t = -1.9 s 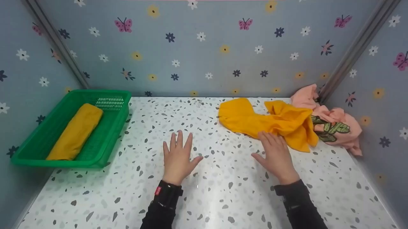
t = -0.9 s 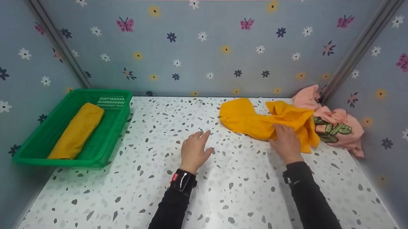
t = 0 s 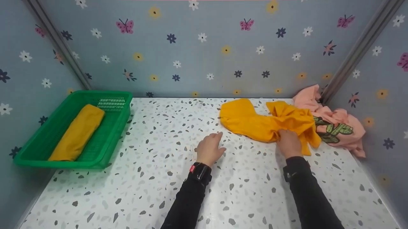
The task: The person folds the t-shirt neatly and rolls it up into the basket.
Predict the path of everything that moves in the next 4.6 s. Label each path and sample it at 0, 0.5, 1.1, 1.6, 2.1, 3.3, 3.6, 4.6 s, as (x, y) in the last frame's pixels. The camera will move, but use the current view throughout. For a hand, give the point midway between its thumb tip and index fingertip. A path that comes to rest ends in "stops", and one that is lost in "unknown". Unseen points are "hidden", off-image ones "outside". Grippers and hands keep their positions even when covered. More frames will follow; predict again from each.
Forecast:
yellow t-shirt: (270, 123) (270, 125) (268, 126) (267, 127) (267, 129) (257, 137) (256, 137) (247, 139)
left hand: (219, 137) (222, 135) (223, 132) (230, 135) (230, 137) (204, 131) (201, 132) (189, 133)
right hand: (272, 132) (270, 136) (260, 139) (255, 143) (251, 144) (280, 139) (289, 142) (285, 152)

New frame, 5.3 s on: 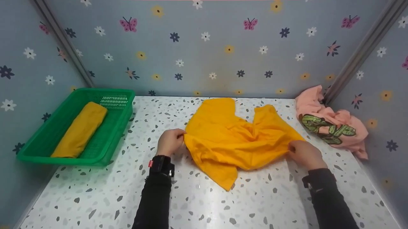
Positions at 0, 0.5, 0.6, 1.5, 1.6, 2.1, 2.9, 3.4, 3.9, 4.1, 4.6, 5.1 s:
yellow t-shirt: (237, 139) (226, 135) (224, 133) (226, 123) (226, 124) (232, 129) (222, 144) (216, 148) stops
left hand: (181, 132) (170, 123) (167, 119) (153, 104) (152, 104) (146, 104) (154, 122) (156, 132) (168, 130) (184, 141) (195, 164) (196, 164)
right hand: (284, 149) (292, 132) (293, 127) (314, 107) (317, 107) (333, 108) (286, 118) (267, 135) (266, 139) (266, 139) (266, 143) (264, 148)

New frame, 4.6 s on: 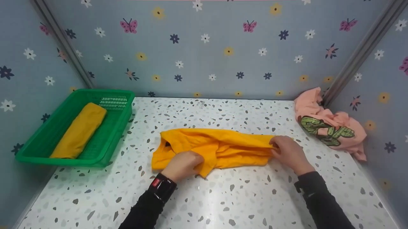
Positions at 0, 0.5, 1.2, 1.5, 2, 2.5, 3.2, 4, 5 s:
yellow t-shirt: (215, 149) (216, 149) (217, 149) (217, 150) (218, 150) (218, 149) (222, 145) (217, 153) (218, 135)
left hand: (195, 165) (195, 165) (195, 164) (192, 156) (179, 138) (161, 129) (138, 116) (159, 130) (171, 100)
right hand: (266, 144) (263, 149) (271, 154) (276, 150) (272, 151) (283, 141) (302, 126) (281, 145) (265, 103)

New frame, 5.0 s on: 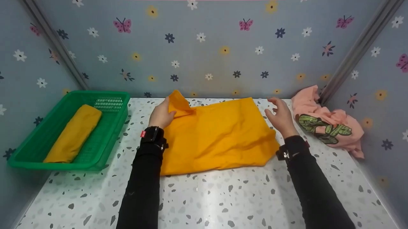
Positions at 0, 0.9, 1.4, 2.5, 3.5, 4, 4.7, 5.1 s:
left hand: (167, 100) (170, 120) (171, 131) (178, 164) (177, 167) (177, 161) (178, 149) (178, 147)
right hand: (262, 102) (261, 116) (257, 129) (258, 141) (262, 157) (259, 167) (260, 156) (259, 148)

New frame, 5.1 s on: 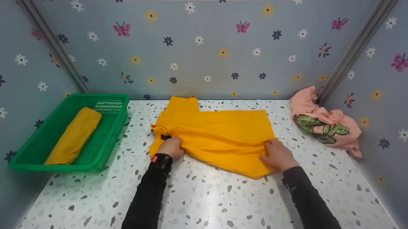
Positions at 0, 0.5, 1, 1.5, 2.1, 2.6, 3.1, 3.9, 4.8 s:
left hand: (177, 148) (176, 147) (175, 148) (168, 154) (168, 153) (167, 152) (162, 148) (163, 134) (171, 115)
right hand: (258, 148) (256, 143) (252, 149) (251, 168) (253, 169) (251, 165) (259, 158) (261, 140) (264, 126)

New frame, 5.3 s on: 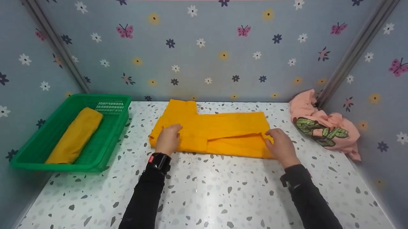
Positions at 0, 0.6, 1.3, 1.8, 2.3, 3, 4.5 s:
left hand: (177, 127) (177, 147) (180, 145) (179, 144) (176, 129) (178, 137) (172, 152)
right hand: (261, 135) (266, 142) (271, 144) (271, 144) (271, 145) (270, 145) (270, 142)

